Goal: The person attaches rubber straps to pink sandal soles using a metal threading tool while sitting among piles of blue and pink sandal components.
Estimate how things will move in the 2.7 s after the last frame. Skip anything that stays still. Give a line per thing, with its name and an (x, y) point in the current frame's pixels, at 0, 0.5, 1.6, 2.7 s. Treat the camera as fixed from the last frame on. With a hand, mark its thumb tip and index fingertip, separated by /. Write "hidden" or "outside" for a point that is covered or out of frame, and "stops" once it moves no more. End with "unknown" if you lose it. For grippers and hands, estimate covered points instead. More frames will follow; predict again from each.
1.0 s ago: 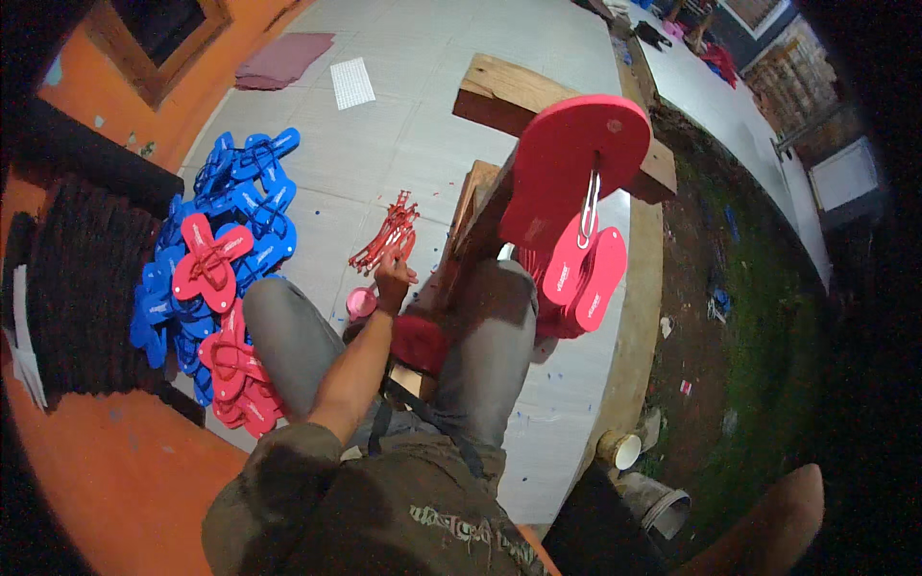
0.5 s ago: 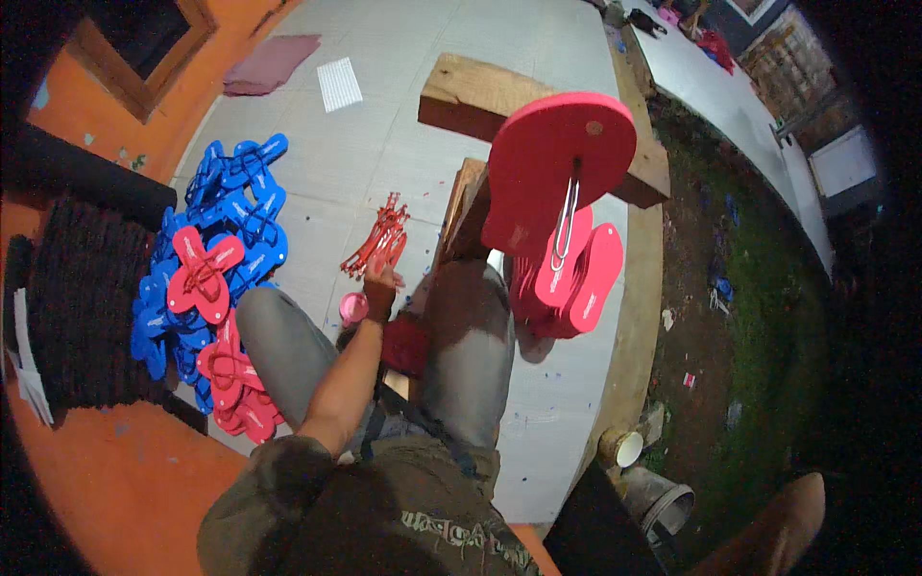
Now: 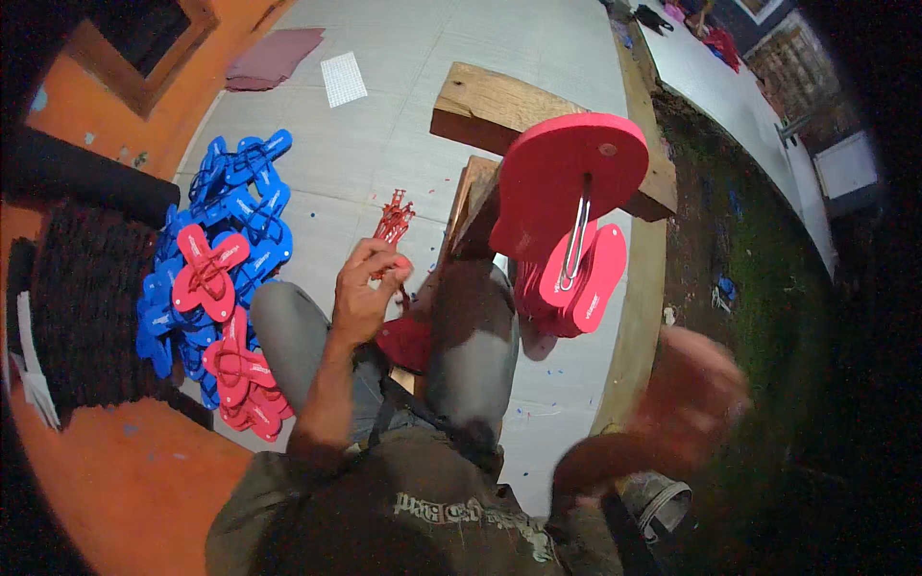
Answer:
red rubber sandal strap: (396, 278) (479, 318) (462, 275) (383, 252)
left hand: (393, 271)/(395, 269) (473, 258)/(486, 257) (470, 254)/(474, 251) (527, 280)/(526, 271)
right hand: (607, 362)/(613, 319) (472, 338)/(466, 329) (466, 300)/(471, 288) (586, 144)/(586, 142)

